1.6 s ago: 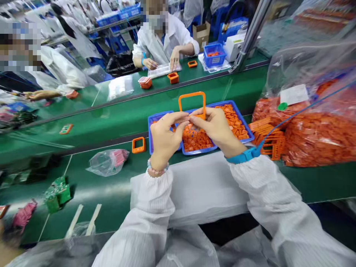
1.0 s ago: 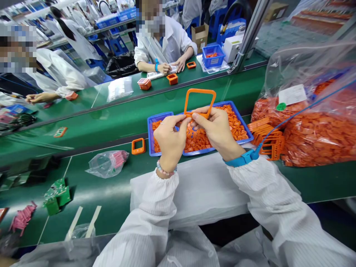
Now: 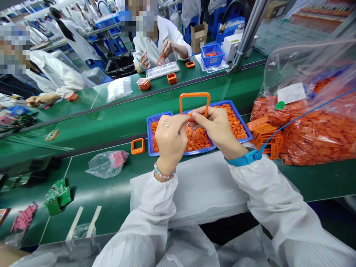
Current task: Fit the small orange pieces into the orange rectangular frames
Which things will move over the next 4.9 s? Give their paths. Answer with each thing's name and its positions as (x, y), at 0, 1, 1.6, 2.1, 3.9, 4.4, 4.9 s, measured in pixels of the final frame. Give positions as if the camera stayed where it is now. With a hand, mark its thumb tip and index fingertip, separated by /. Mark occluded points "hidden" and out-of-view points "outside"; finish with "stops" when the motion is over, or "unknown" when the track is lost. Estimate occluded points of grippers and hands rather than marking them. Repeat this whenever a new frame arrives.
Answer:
orange rectangular frame: (195, 105) (203, 102) (196, 106) (200, 106) hidden (136, 148) (137, 146)
small orange button piece: (188, 116) (191, 117) (187, 121) (189, 123) hidden hidden hidden
left hand: (186, 119)/(193, 120) (195, 120)/(191, 116) (186, 116)/(183, 124) (186, 117)/(183, 127) (171, 135)/(170, 161) (169, 128)/(165, 161) (161, 122)/(160, 151)
right hand: (189, 114)/(189, 117) (193, 114)/(195, 116) (209, 102)/(201, 122) (198, 123)/(200, 141) unknown

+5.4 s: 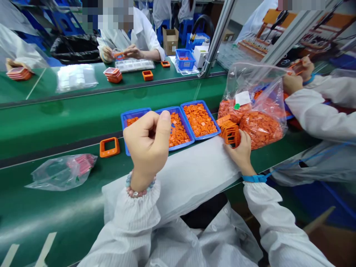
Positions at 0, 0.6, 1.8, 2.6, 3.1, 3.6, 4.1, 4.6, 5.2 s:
orange rectangular frame: (232, 136) (194, 131) (200, 80) (195, 87) (180, 88) (164, 87) (159, 85) (164, 84) (159, 78)
small square orange piece: hidden hidden hidden hidden hidden hidden (170, 123) (166, 111) (164, 110)
left hand: (172, 112)/(162, 142) (189, 135)/(193, 129) (170, 108)/(173, 114) (177, 113)/(179, 121) (168, 104)/(172, 109) (154, 100)/(160, 106) (153, 100)/(159, 104) (161, 104)/(169, 104) (165, 107)/(166, 104)
right hand: (225, 143)/(238, 130) (212, 139)/(189, 92) (186, 113)/(181, 115) (179, 115)/(177, 119) (173, 111)/(175, 118) (174, 127)/(171, 128) (173, 125)/(171, 126) (171, 117)/(162, 117) (166, 120)/(161, 115)

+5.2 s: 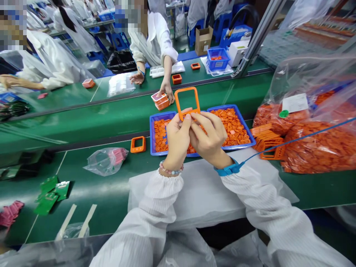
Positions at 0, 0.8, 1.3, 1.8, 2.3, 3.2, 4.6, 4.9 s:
orange rectangular frame: (187, 104) (210, 99) (203, 104) (202, 105) (200, 106) (199, 107) (204, 111) (208, 110)
small square orange piece: (190, 116) hidden hidden hidden hidden hidden (205, 122) (208, 125)
small orange button piece: hidden hidden hidden hidden hidden (183, 117) (196, 122) (198, 125)
left hand: (191, 113)/(192, 110) (177, 116)/(178, 114) (174, 143)/(173, 140) (177, 146)/(176, 146) (177, 145)/(176, 147) (184, 114)/(183, 116) (194, 116)/(198, 115) (195, 120)/(197, 111)
right hand: (190, 125)/(186, 120) (204, 106)/(202, 109) (201, 110)/(198, 113) (200, 110)/(198, 113) (198, 112)/(196, 115) (194, 111)/(196, 115) (217, 104)/(197, 120) (225, 102)/(196, 120)

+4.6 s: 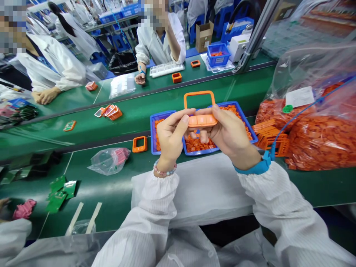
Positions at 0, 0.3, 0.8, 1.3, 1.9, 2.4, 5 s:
orange rectangular frame: (200, 109) (203, 109) (203, 106) (203, 107) (206, 123) (206, 124) (138, 145)
small rounded orange piece: (210, 119) (214, 123) (213, 121) (217, 128) (223, 139) (222, 138) hidden
small square orange piece: (201, 120) (204, 123) (204, 121) (207, 129) (213, 141) (212, 141) hidden
small orange button piece: (192, 121) (194, 124) (195, 121) (197, 130) (201, 144) (200, 144) hidden
left hand: (190, 115)/(195, 113) (190, 119)/(193, 110) (196, 117)/(193, 110) (205, 117)/(193, 114) (195, 121)/(197, 135) (194, 119)/(196, 136) unknown
right hand: (212, 102)/(194, 119) (220, 100)/(193, 119) (213, 103)/(196, 116) (200, 113)/(201, 121) (219, 121)/(199, 136) (221, 119)/(197, 133) (138, 154)/(136, 150)

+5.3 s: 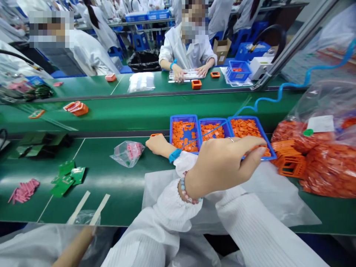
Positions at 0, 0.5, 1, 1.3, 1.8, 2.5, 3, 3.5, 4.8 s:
orange rectangular frame: hidden hidden (349, 167) (349, 167) (339, 169) (354, 150) (257, 121) (255, 120) (230, 107)
small rounded orange piece: hidden hidden hidden hidden hidden hidden hidden (240, 122) (229, 118)
left hand: (264, 150)/(265, 147) (269, 154)/(268, 150) (268, 156)/(270, 150) (266, 152)/(269, 148) (266, 153)/(268, 149) (264, 151)/(261, 135) (245, 128)/(238, 131) (239, 125)/(233, 128) (220, 111)/(220, 117)
right hand: (153, 145)/(152, 148) (151, 146)/(150, 147) (209, 136)/(206, 129) (282, 155)/(297, 144) (279, 163)/(301, 151) (297, 132)/(288, 129) (247, 135)/(243, 134) (242, 125)/(239, 125) (222, 129)/(217, 121)

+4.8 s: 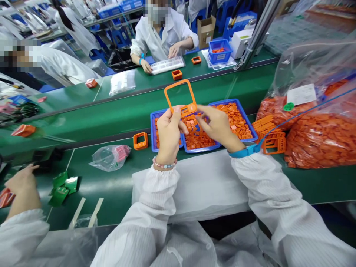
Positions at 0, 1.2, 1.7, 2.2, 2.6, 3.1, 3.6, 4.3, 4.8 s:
orange rectangular frame: (180, 99) (187, 104) (190, 104) (194, 103) (213, 98) (207, 104) (202, 106) (198, 108) (207, 103)
small rounded orange piece: (191, 108) (194, 113) hidden hidden hidden (206, 114) (203, 116) (201, 118) (205, 115)
left hand: (180, 103)/(185, 109) (184, 109)/(189, 112) (188, 110)/(194, 117) (187, 109)/(195, 115) (174, 106)/(179, 111) (175, 140)/(175, 136) (175, 138)/(177, 137) (174, 137)/(176, 138) (193, 118)/(193, 116)
right hand: (196, 120)/(191, 112) (202, 111)/(201, 112) (194, 122)/(187, 118) (194, 119)/(188, 112) (203, 109)/(218, 81) (207, 105)/(203, 93) (204, 108)/(201, 96) (201, 110)/(199, 98) (204, 106)/(204, 96)

